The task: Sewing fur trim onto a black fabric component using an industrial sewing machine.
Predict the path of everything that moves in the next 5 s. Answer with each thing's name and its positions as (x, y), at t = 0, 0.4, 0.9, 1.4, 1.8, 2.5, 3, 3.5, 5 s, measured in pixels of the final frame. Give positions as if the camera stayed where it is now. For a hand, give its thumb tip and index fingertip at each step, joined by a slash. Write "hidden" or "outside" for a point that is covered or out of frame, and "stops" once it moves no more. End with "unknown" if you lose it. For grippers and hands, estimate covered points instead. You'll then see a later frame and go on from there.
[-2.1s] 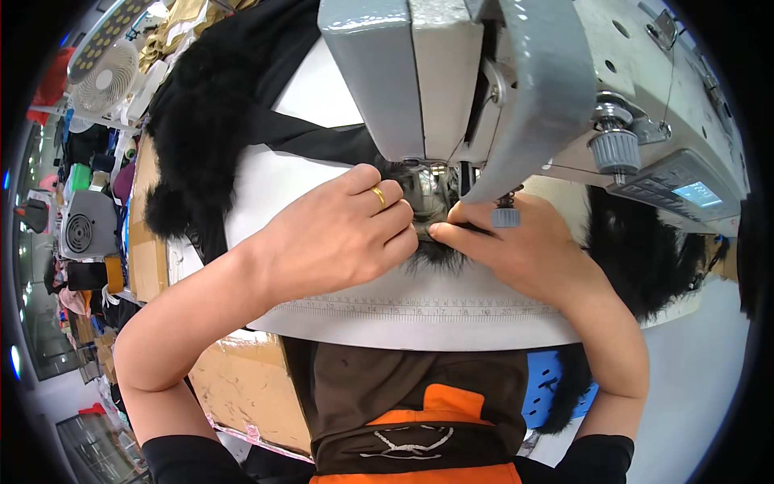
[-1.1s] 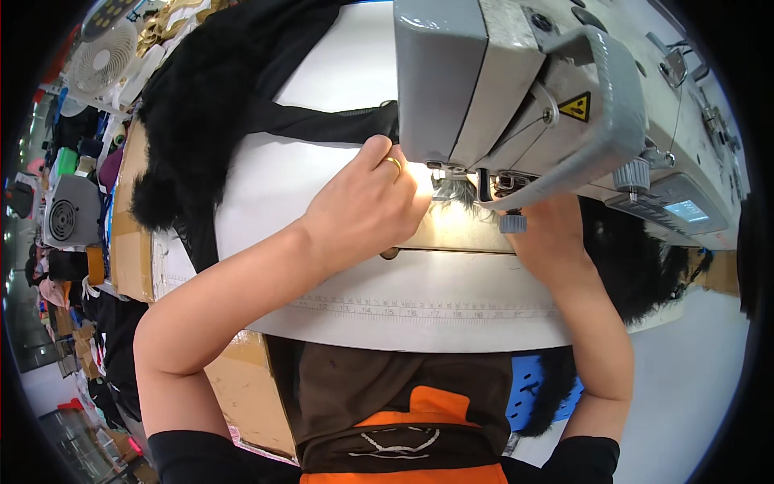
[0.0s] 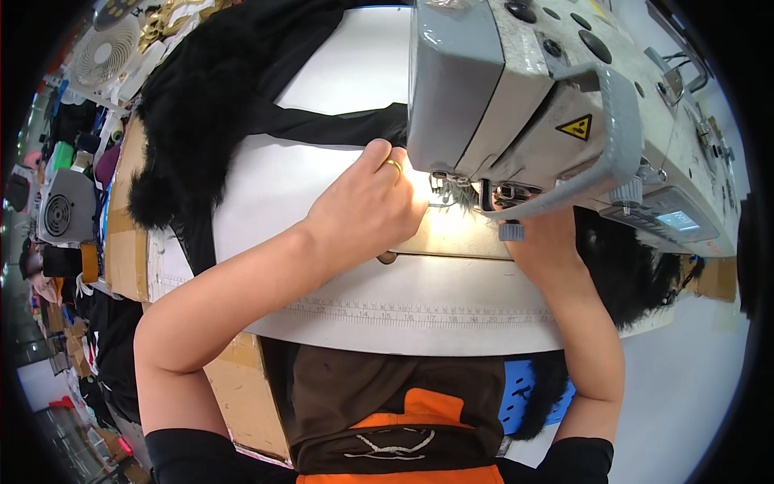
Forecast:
black fur-trimmed garment with straps: (314, 126) (319, 130) (304, 139) (312, 140) (309, 135) (312, 133) (313, 133) (314, 133) (296, 136)
left hand: (391, 199)/(384, 203) (399, 240)/(407, 220) (397, 224)/(402, 215) (389, 230)/(393, 222) (378, 201)/(378, 203) (388, 200)/(391, 196) (389, 194)/(390, 197) (389, 198)/(388, 203) (398, 208)/(420, 197)
right hand: (497, 221)/(497, 207) (490, 226)/(475, 207) (473, 252)/(440, 233) (470, 240)/(452, 221) (492, 216)/(492, 214) (501, 213)/(497, 213) (498, 214)/(494, 198) (495, 208)/(497, 205) (479, 246)/(446, 227)

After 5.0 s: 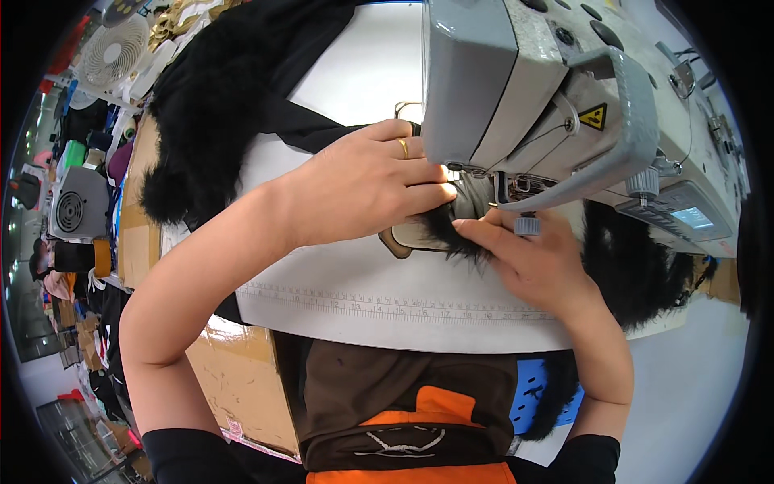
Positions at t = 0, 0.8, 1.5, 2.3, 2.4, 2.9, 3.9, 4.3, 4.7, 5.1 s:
black fur-trimmed garment with straps: (312, 129) (327, 134) (324, 129) (325, 129) (323, 129) (328, 130) (330, 128) (332, 127) (329, 128) (323, 135)
left hand: (415, 202)/(437, 191) (406, 224)/(423, 210) (399, 205)/(406, 195) (398, 224)/(409, 208) (399, 221)/(407, 208) (402, 208)/(405, 205) (406, 194)/(403, 195) (406, 198)/(404, 196) (408, 209)/(409, 199) (423, 244)/(434, 230)
right hand: (496, 242)/(463, 222) (480, 237)/(478, 220) (502, 216)/(504, 217) (491, 228)/(466, 217) (495, 225)/(470, 212) (505, 208)/(509, 206) (515, 213)/(531, 220) (518, 216)/(525, 220) (509, 215)/(501, 198) (469, 255)/(454, 220)

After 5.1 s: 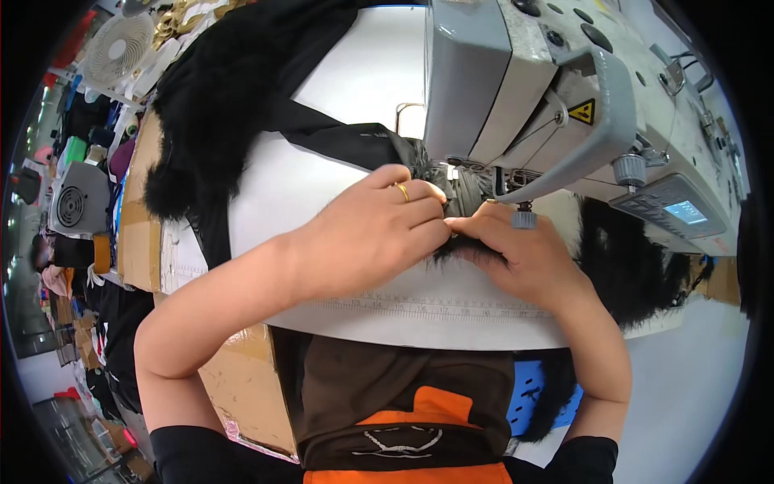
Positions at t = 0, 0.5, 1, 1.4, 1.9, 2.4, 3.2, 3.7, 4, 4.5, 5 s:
black fur-trimmed garment with straps: (324, 134) (322, 128) (323, 127) (321, 130) (326, 134) (327, 135) (326, 133) (327, 134) (328, 132) (265, 131) (305, 201)
left hand: (421, 243)/(432, 229) (400, 197)/(415, 184) (408, 200)/(417, 192) (404, 191)/(419, 180) (401, 207)/(411, 201) (396, 205)/(396, 203) (393, 202)/(387, 206) (389, 206)/(383, 207) (391, 204)/(384, 206) (331, 191)/(333, 182) (323, 324)/(320, 310)
right hand: (466, 254)/(452, 219) (492, 231)/(471, 210) (484, 224)/(471, 208) (477, 223)/(496, 215) (481, 217)/(505, 214) (499, 210)/(503, 198) (513, 216)/(511, 204) (519, 212)/(517, 212) (519, 214)/(515, 209) (510, 213)/(498, 192) (372, 317)/(366, 301)

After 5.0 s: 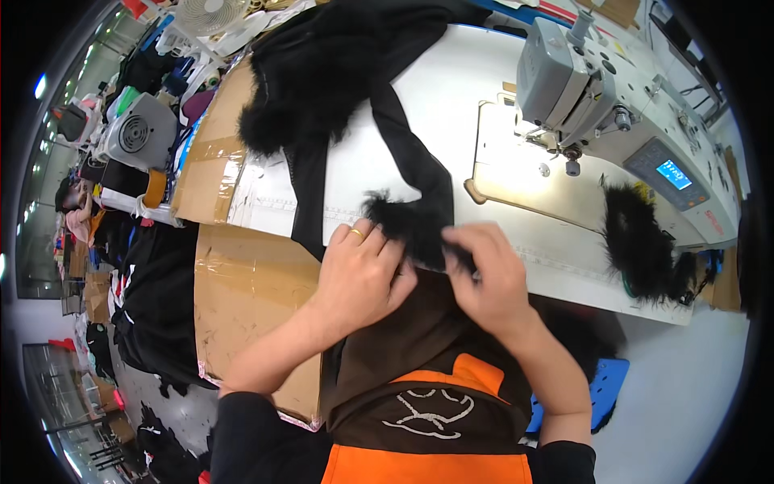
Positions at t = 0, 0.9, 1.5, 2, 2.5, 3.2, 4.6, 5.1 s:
black fur-trimmed garment with straps: (409, 151) (424, 147) (435, 142) (421, 135) (420, 133) (414, 133) (411, 134) (407, 130)
black fur trim piece: (637, 240) (637, 240) (647, 240) (547, 232) (541, 212) (530, 216) (474, 212) (472, 199)
left hand: (400, 262)/(399, 248) (411, 273)/(390, 220) (425, 219)/(424, 201) (403, 191)/(402, 182) (411, 209)/(407, 195) (405, 208)/(405, 197) (453, 247)/(456, 230) (455, 215)/(455, 213)
right hand: (447, 257)/(450, 236) (496, 325)/(497, 313) (613, 239)/(622, 229) (556, 271)/(556, 257) (517, 219)/(533, 218) (543, 262)/(539, 239) (485, 217)/(475, 204) (478, 208)/(472, 204)

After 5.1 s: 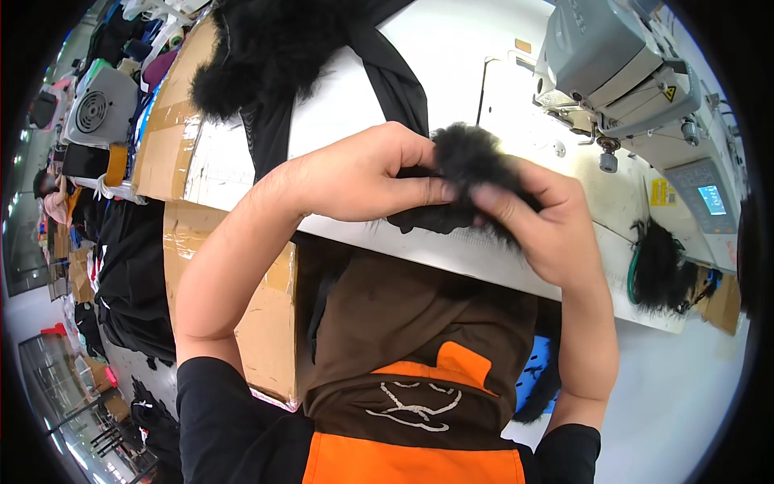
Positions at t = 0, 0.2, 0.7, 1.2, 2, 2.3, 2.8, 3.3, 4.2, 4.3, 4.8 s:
black fur-trimmed garment with straps: (394, 85) (395, 85) (388, 71) (393, 70) (394, 67) (393, 66) (395, 72) (398, 69) (396, 74) stops
black fur trim piece: (474, 179) (470, 192) (456, 180) (446, 165) (438, 180) (438, 178) (449, 182) (442, 179) (443, 185) stops
left hand: (449, 195)/(448, 190) (446, 191)/(444, 192) (430, 161)/(432, 160) (376, 125)/(369, 79) (427, 189)/(434, 160) (425, 188)/(434, 159) (429, 224)/(425, 184) (390, 200)/(396, 185) (378, 174)/(376, 177) (378, 177)/(379, 176) (391, 200)/(419, 182)
right hand: (480, 190)/(471, 182) (459, 239)/(458, 225) (471, 251)/(475, 241) (471, 226)/(470, 213) (473, 218)/(466, 194) (477, 216)/(468, 191) (479, 220)/(478, 203) (482, 233)/(485, 216) (483, 233)/(488, 225) (483, 232)/(488, 225) (482, 226)/(486, 220)

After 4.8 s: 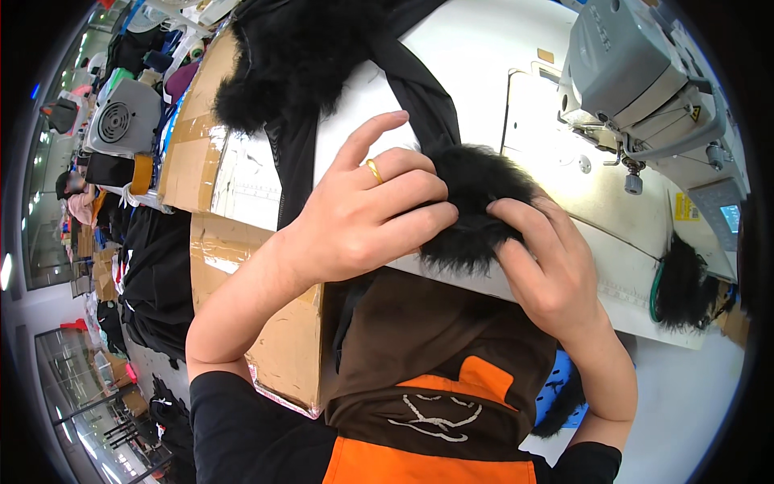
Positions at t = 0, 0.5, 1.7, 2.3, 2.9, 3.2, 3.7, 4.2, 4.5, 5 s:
black fur-trimmed garment with straps: (420, 94) (416, 95) (411, 82) (416, 92) (427, 108) (435, 116) (442, 74) (442, 58) (445, 51) (451, 51)
black fur trim piece: (472, 208) (468, 216) (452, 206) (458, 208) (469, 234) (479, 233) (498, 189) (525, 179) (529, 163) (534, 154)
left hand: (416, 221)/(444, 204) (457, 226)/(458, 199) (466, 195)/(471, 176) (454, 226)/(460, 204) (423, 274)/(442, 260) (444, 289)/(458, 278) (469, 224)/(482, 207) (499, 162)/(515, 152) (507, 133)/(525, 133) (507, 176)/(522, 162)
right hand: (506, 246)/(511, 241) (503, 245)/(497, 227) (494, 240)/(492, 214) (488, 225)/(503, 189) (503, 281)/(493, 256) (509, 303)/(497, 285) (539, 234)/(517, 218) (557, 208)/(549, 191) (560, 189)/(562, 177) (556, 196)/(552, 166)

